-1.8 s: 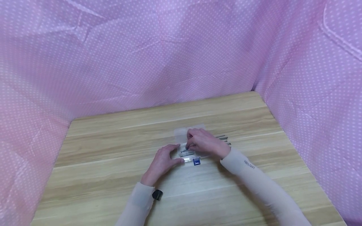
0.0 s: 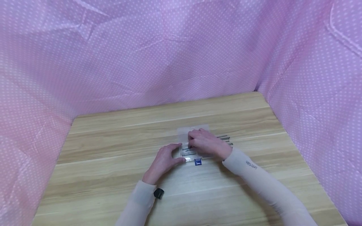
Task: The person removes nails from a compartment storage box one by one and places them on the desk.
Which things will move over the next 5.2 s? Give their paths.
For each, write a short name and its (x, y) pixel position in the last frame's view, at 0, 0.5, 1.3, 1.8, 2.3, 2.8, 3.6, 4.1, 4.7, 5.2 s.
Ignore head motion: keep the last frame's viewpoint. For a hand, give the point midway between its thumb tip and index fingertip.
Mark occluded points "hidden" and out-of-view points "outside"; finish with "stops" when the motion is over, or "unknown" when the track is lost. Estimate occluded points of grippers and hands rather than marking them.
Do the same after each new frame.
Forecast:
dark metal nail: (188, 149) (190, 150) (192, 149) (193, 148) (197, 147) (200, 146) (204, 145) (207, 144) (214, 143) (218, 144)
right hand: (190, 150) (190, 150) (192, 150) (194, 148) (198, 147) (202, 148) (206, 146) (210, 145) (216, 144) (221, 146)

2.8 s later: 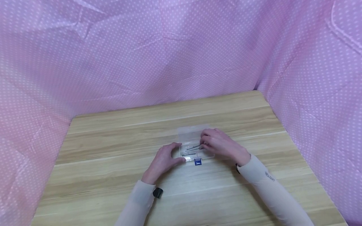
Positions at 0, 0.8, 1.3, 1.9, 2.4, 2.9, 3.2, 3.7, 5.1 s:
dark metal nail: (199, 146) (203, 145) (207, 143) (213, 142) (217, 144) (221, 145) (224, 147) (227, 149) (229, 155)
right hand: (201, 147) (206, 146) (209, 144) (216, 144) (220, 145) (225, 146) (228, 148) (231, 150) (232, 156)

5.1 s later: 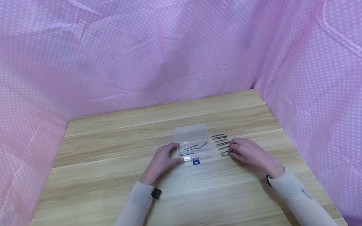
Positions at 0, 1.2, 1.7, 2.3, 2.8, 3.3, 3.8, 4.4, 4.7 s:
right hand: (230, 155) (231, 152) (226, 147) (213, 145) (203, 148) (193, 148) (189, 149) (187, 151) (186, 152)

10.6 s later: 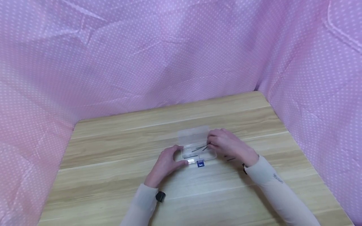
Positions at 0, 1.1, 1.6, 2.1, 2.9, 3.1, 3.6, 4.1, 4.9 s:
dark metal nail: (202, 148) (217, 148) (224, 150) (228, 154) (232, 158) (232, 160) stops
right hand: (207, 147) (223, 149) (230, 151) (235, 154) (238, 159) (238, 160) (240, 160) (240, 160) (239, 155)

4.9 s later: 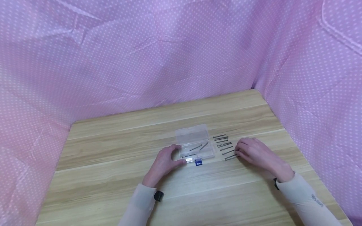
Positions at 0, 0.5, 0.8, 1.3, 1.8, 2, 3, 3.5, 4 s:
right hand: (236, 153) (231, 149) (227, 147) (215, 146) (205, 147) (201, 148) (195, 149) stops

